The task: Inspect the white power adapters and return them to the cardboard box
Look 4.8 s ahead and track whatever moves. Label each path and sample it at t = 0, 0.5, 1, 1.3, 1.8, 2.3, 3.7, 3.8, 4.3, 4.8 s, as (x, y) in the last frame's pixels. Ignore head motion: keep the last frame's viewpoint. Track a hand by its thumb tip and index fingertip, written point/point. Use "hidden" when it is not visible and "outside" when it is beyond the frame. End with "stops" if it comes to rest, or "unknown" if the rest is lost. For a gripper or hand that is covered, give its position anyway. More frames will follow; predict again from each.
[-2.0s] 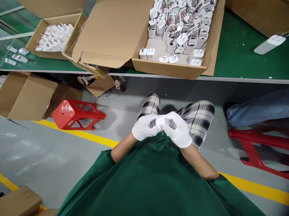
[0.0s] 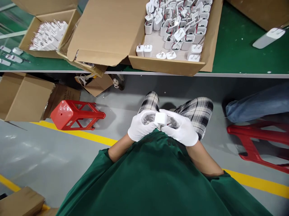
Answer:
left hand: (160, 124)/(157, 114) (159, 115)/(155, 118) (157, 116)/(154, 121) (156, 117)/(155, 123) (159, 117)/(159, 126) (165, 118)/(162, 125) (162, 111)/(160, 119) (162, 112)/(161, 119) (163, 113)/(163, 118) (162, 115)/(162, 119)
right hand: (160, 127)/(159, 112) (164, 115)/(158, 116) (160, 115)/(154, 116) (160, 116)/(153, 110) (158, 118)/(155, 116) (160, 119)/(156, 116) (160, 116)/(156, 107) (159, 118)/(156, 107) (159, 119)/(156, 112) (162, 119)/(158, 110)

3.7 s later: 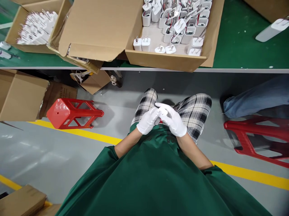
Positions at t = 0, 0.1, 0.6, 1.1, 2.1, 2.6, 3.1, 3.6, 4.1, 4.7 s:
left hand: (161, 109)/(159, 117) (161, 109)/(159, 117) (162, 111)/(162, 116) (161, 113)/(160, 117) (160, 112)/(159, 112) (165, 115)/(161, 117) (159, 107)/(161, 115) (158, 108)/(162, 112) (159, 110)/(161, 114) (162, 117)/(160, 108)
right hand: (159, 114)/(155, 104) (158, 116)/(155, 105) (158, 117)/(155, 110) (160, 118)/(156, 108) (162, 111)/(153, 108) (166, 114)/(157, 114) (165, 107)/(160, 104) (160, 113)/(159, 103) (160, 114)/(154, 109) (159, 116)/(157, 105)

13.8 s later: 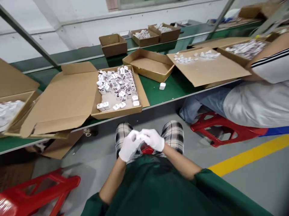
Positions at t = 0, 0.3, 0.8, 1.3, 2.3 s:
white power adapter: (140, 136) (144, 132) (141, 131) (137, 131) (139, 135)
right hand: (138, 139)/(143, 141) (145, 136)/(153, 135) (140, 128)/(147, 134) (138, 128)/(142, 136) (138, 140)/(145, 138)

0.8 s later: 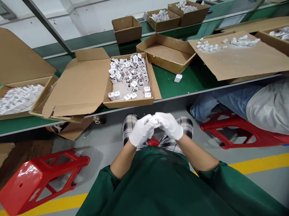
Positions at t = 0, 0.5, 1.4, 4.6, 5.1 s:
white power adapter: (154, 121) (150, 120) (151, 125) (149, 125) (143, 122)
left hand: (155, 119)/(151, 127) (144, 115)/(149, 125) (151, 124)/(147, 130) unknown
right hand: (154, 117)/(160, 125) (152, 118)/(154, 126) (149, 129)/(157, 129) (148, 122)/(150, 129) (146, 126)/(144, 115)

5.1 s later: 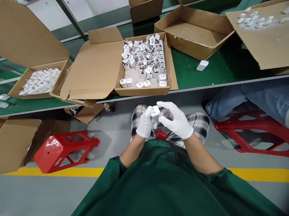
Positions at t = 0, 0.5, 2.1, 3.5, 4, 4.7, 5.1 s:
white power adapter: (155, 112) (156, 112) (134, 129) hidden (149, 119) (149, 123) (147, 124)
white power adapter: (129, 82) (129, 82) (129, 82) (169, 88) (160, 115) (162, 126) (162, 123)
white power adapter: (123, 83) (123, 83) (123, 83) (165, 78) (163, 113) (158, 119) hidden
right hand: (159, 117)/(157, 105) (155, 116)/(155, 106) (125, 89)/(128, 84) (175, 66)/(164, 70) (157, 115)/(155, 110) (157, 120)/(152, 114) (159, 126)/(157, 113)

